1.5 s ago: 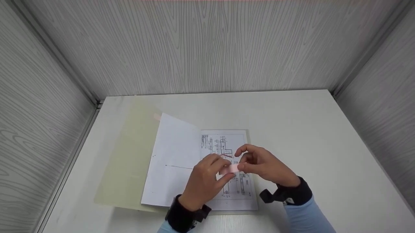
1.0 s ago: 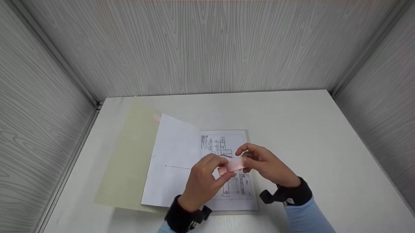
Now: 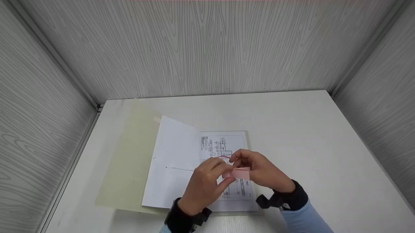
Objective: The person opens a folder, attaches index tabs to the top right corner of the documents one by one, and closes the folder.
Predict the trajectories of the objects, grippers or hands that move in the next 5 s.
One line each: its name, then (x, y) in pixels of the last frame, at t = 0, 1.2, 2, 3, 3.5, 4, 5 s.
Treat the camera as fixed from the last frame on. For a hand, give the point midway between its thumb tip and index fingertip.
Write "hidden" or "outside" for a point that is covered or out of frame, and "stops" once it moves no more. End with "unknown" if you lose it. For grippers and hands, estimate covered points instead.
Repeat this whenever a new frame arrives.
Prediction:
pink index tab pad: (242, 169) (241, 168) (258, 154) (258, 165) (258, 169) stops
pink index tab: (240, 175) (237, 173) (235, 171) (236, 171) (236, 171) (234, 170) (240, 157)
right hand: (228, 165) (229, 164) (254, 145) (255, 157) (251, 144) (226, 165) (237, 152)

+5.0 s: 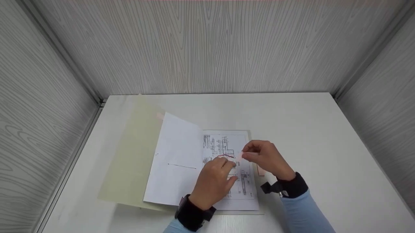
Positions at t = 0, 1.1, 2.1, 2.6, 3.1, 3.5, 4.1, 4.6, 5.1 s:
pink index tab: (243, 156) (240, 138) (239, 139) (239, 139) (239, 138) (239, 138) (238, 138) (239, 137) hidden
left hand: (234, 168) (240, 194) (238, 195) stops
right hand: (239, 151) (237, 133) stops

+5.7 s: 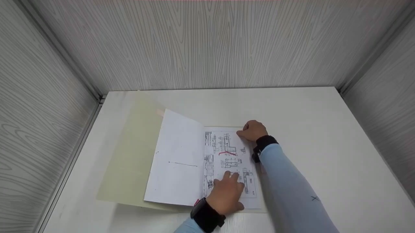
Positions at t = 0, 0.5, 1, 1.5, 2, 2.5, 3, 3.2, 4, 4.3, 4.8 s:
right hand: (239, 129) (241, 130) (243, 129) (240, 129) (242, 130) (246, 145) (238, 151) stops

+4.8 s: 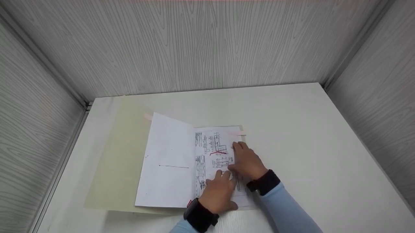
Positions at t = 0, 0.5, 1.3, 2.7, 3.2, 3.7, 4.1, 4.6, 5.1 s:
pink index tab: (237, 133) (236, 129) (214, 120) (150, 117) stops
technical drawing page with red mark: (221, 166) (221, 165) (212, 163) (167, 162) stops
left hand: (234, 188) (234, 184) (269, 212) (206, 163) (206, 163) (211, 163) (225, 165) (218, 169) (218, 167)
right hand: (228, 150) (237, 138) (220, 147) (218, 156) (218, 156) (227, 151) (254, 144) (251, 150) (252, 152)

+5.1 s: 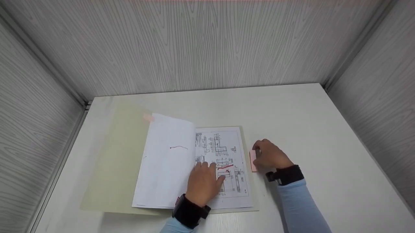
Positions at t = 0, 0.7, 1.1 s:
pink index tab pad: (254, 161) (240, 166) hidden
left hand: (217, 168) (232, 160) unknown
right hand: (252, 153) (228, 151) unknown

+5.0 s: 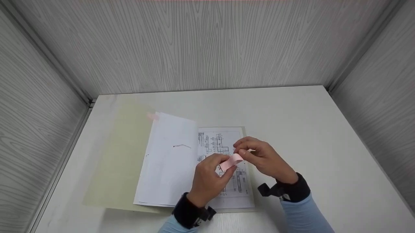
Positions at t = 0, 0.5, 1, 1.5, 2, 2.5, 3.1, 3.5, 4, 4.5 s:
pink index tab pad: (231, 162) (230, 163) (230, 162) (230, 162) (226, 163) (237, 167) (237, 169) (231, 165) (248, 145) (262, 144)
pink index tab: (233, 160) (234, 160) (234, 159) (234, 159) (236, 155) (234, 148) (235, 158) (233, 152) (220, 146) (221, 147)
left hand: (231, 159) (230, 159) (230, 159) (230, 158) (228, 157) (236, 164) (236, 165) (232, 161) (222, 153) (220, 152)
right hand: (235, 150) (235, 156) (237, 155) (239, 155) (244, 150) (241, 143) (233, 157) (232, 153) (252, 140) (262, 137)

